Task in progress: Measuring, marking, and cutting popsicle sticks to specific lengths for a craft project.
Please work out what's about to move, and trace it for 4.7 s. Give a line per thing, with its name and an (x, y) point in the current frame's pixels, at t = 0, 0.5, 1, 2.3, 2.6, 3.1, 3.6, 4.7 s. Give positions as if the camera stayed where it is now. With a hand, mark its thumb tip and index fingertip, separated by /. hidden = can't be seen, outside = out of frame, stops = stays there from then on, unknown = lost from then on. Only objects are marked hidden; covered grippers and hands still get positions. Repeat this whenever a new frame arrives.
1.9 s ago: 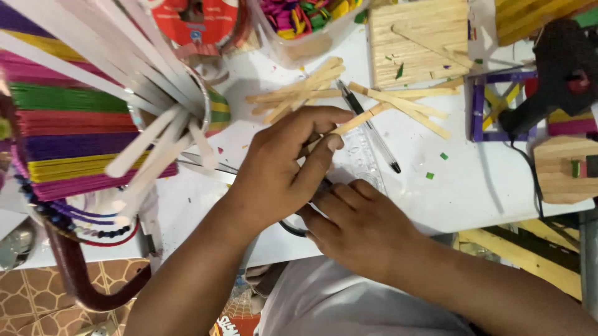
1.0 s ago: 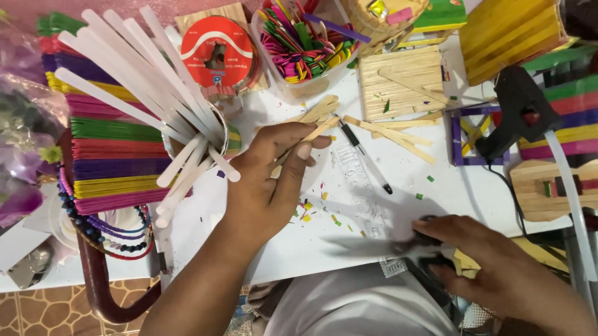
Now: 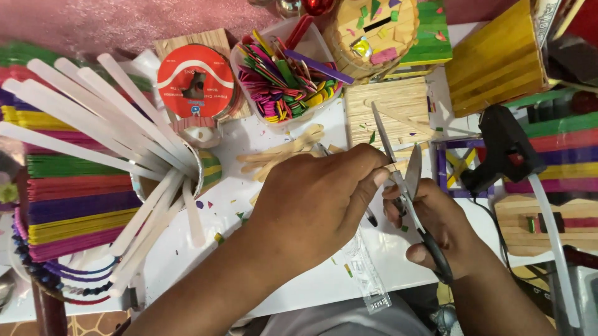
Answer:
black-handled scissors: (407, 201) (409, 197) (410, 198) (406, 199) (405, 199) (435, 182) (416, 174) (410, 215)
plain wooden popsicle stick: (389, 168) (395, 170) (396, 173) (390, 172) (389, 171) (384, 170) (355, 167) hidden
left hand: (378, 175)/(375, 174) (382, 175)/(377, 179) (385, 176)/(378, 182) (376, 176)/(374, 184) (375, 175)/(375, 183) (371, 175)/(370, 178) (348, 181)/(373, 149) (341, 244)/(337, 251)
right hand: (414, 252)/(390, 199) (416, 250)/(391, 197) (416, 251)/(393, 199) (402, 242)/(389, 200) (401, 242)/(389, 198) (413, 228)/(411, 173) (431, 214)/(422, 170) (430, 253)/(423, 220)

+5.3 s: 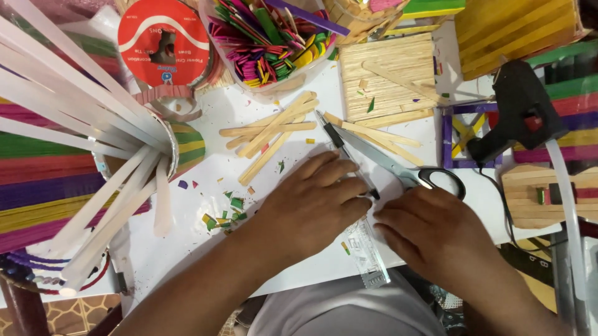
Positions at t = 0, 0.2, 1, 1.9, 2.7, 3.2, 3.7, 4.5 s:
clear pen with black grip: (346, 154) (346, 154) (346, 154) (385, 184) (394, 177) (410, 197) (413, 213) (373, 209)
plain wooden popsicle stick: hidden (345, 188) (336, 167) (347, 178) (343, 175) stops
clear plastic ruler: (356, 224) (353, 219) (349, 209) (350, 200) (349, 201) (349, 201) (349, 196) (350, 190)
left hand: (360, 202)/(362, 204) (330, 182)/(326, 169) (336, 168)/(317, 158) (353, 170)/(327, 155) (345, 170)/(324, 157) (349, 175)/(328, 148) (346, 170)/(331, 144) (346, 165)/(326, 150)
right hand: (375, 226)/(378, 218) (367, 222)/(362, 210) (349, 208)/(342, 188) (412, 213)/(406, 200) (415, 194)/(411, 183) (431, 216)/(430, 204) (409, 225)/(421, 214) (360, 210)/(362, 207)

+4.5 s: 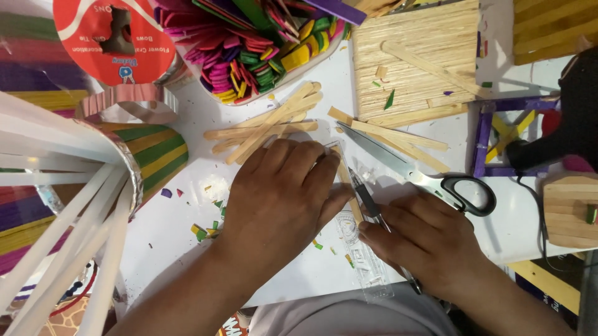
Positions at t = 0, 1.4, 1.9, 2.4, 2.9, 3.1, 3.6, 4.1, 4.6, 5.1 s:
clear pen with black grip: (383, 227) (421, 216) (413, 211) (414, 211) (423, 206) (422, 204) (419, 210) (387, 216) (384, 214) (379, 205)
plain wooden popsicle stick: (348, 185) (348, 180) (347, 180) (348, 181) (348, 179) (347, 179) (350, 180) (356, 175) (354, 171) (352, 170)
clear plastic ruler: (355, 227) (352, 214) (352, 215) (353, 213) (354, 212) (353, 212) (353, 214) (350, 218) (346, 216) (343, 214)
left hand: (352, 179)/(329, 163) (357, 204)/(329, 154) (353, 206)/(331, 152) (356, 206)/(331, 154) (352, 203)/(330, 152) (353, 203)/(331, 152) (362, 207)/(336, 152) (346, 208)/(345, 154) (340, 206)/(340, 156) (340, 209)/(337, 152)
right hand: (367, 230)/(369, 229) (407, 226)/(406, 214) (398, 212)/(396, 212) (400, 216)/(397, 210) (406, 215)/(404, 208) (403, 216)/(403, 205) (403, 217)/(398, 209) (367, 218)/(363, 214) (373, 218)/(363, 208) (369, 211)/(361, 200)

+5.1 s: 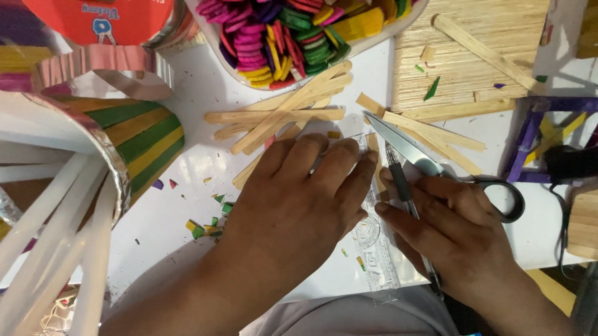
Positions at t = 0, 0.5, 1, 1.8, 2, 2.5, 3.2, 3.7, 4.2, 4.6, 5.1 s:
clear pen with black grip: (413, 217) (426, 215) (425, 216) (428, 221) (496, 234) (484, 209) (474, 209) (473, 210) (475, 211) stops
plain wooden popsicle stick: (378, 170) (380, 177) (383, 181) (384, 181) (382, 179) (382, 178) (377, 181) (376, 185) (380, 205) (382, 211) (382, 213)
left hand: (361, 213)/(368, 151) (367, 205)/(365, 154) (369, 184)/(369, 158) (377, 195)/(367, 168) (374, 195)/(362, 169) (366, 181)/(364, 164) (362, 165)/(366, 159) (367, 167)/(363, 162) (363, 164)/(360, 179) (367, 165)/(360, 186) (372, 168)/(361, 187)
right hand: (391, 216)/(386, 205) (402, 232)/(397, 211) (397, 223)/(399, 213) (399, 237)/(398, 218) (478, 253)/(441, 182) (418, 210)/(420, 184) (407, 197)/(408, 182) (405, 197)/(409, 183) (401, 198)/(406, 182) (403, 195)/(408, 181) (407, 194)/(410, 183)

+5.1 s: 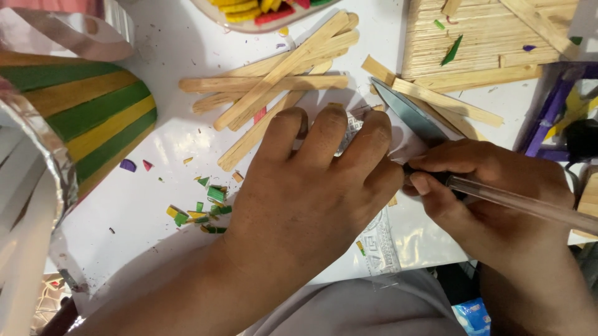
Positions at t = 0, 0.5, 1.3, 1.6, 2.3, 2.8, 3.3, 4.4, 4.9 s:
black-handled scissors: (433, 134) (433, 134) (433, 134) (433, 134) (433, 134) (433, 134) (433, 134) (466, 197) (501, 242)
clear pen with black grip: (500, 196) (499, 196) (500, 197) (499, 198) (505, 194) (435, 123) (418, 43) (373, 84) (373, 84)
plain wooden popsicle stick: (392, 198) (391, 199) (392, 200) (391, 200) (390, 190) (384, 166) (389, 185) (481, 237) hidden
left hand: (382, 146)/(369, 168) (379, 145)/(365, 174) (380, 149)/(369, 172) (376, 146)/(367, 172) (373, 153)/(366, 172) (350, 182)/(339, 169) (352, 160)/(397, 141) (418, 258)/(459, 241) unknown
right hand: (418, 176)/(421, 164) (420, 173)/(425, 166) (419, 180)/(425, 163) (416, 182)/(423, 165) (431, 176)/(438, 164) (426, 165)/(478, 173) (436, 63)/(477, 90) (470, 255)/(483, 188) (455, 288)/(479, 247)

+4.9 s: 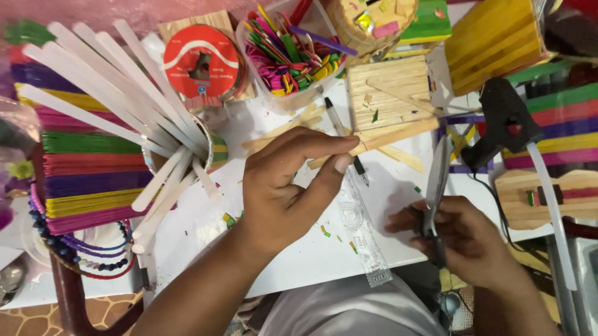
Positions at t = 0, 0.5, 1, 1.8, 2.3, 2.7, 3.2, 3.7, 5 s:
black-handled scissors: (431, 205) (449, 174) (391, 179) (394, 181) (394, 180) (396, 183) (400, 186) (405, 193) (391, 208)
plain wooden popsicle stick: (376, 143) (364, 117) (386, 143) (388, 147) (387, 149) (391, 151) (396, 156) (401, 164) (346, 131)
left hand: (345, 157)/(352, 142) (341, 135)/(339, 120) (368, 152)/(369, 144) (367, 155)/(373, 146) (368, 157)/(374, 149) (370, 161)/(378, 151) (380, 164)/(385, 155) (392, 170)/(394, 166) (343, 135)/(345, 126)
right hand: (417, 246)/(418, 208) (437, 243)/(420, 172) (402, 234)/(364, 175) (404, 233)/(372, 176) (400, 230)/(372, 176) (401, 235)/(374, 179) (404, 236)/(382, 198) (411, 235)/(388, 206) (427, 238)/(411, 196)

